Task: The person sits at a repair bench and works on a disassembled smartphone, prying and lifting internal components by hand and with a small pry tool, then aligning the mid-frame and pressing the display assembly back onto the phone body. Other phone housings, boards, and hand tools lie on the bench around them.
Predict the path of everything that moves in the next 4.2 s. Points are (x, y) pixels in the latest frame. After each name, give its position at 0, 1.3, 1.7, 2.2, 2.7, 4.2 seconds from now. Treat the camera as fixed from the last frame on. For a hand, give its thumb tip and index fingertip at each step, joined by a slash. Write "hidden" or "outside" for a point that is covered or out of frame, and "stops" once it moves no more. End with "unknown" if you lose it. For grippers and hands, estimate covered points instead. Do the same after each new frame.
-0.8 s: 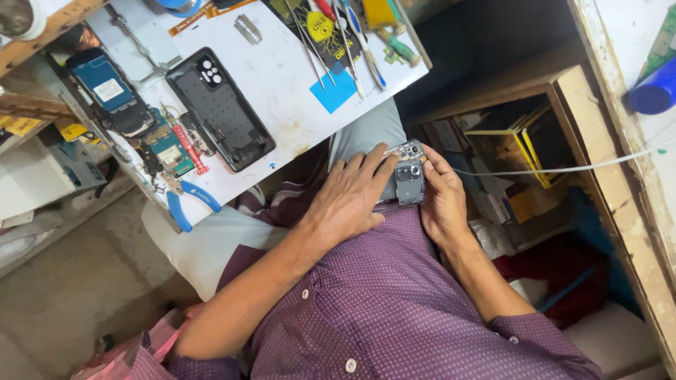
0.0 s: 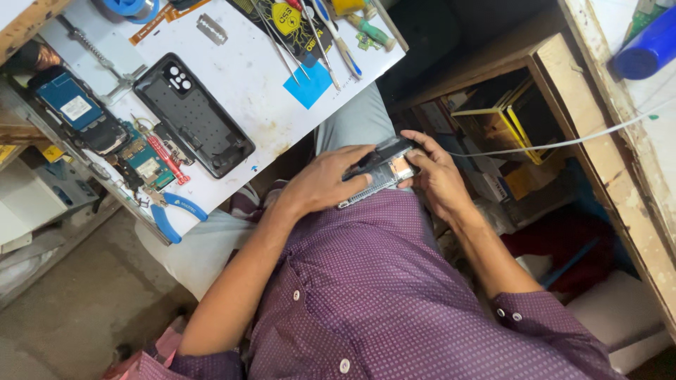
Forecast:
black phone mid-frame: (380, 156) (375, 147) (376, 145) (380, 147) (378, 147) (373, 138)
left hand: (367, 180)/(371, 146) (361, 164)/(370, 156) (352, 158)/(364, 146) (362, 159)/(365, 140) (357, 159)/(356, 138) (343, 184)/(345, 172)
right hand: (410, 154)/(401, 134) (372, 158)/(379, 133) (373, 159)/(378, 135) (378, 157)/(377, 134) (379, 155)/(375, 137) (378, 155)/(378, 140)

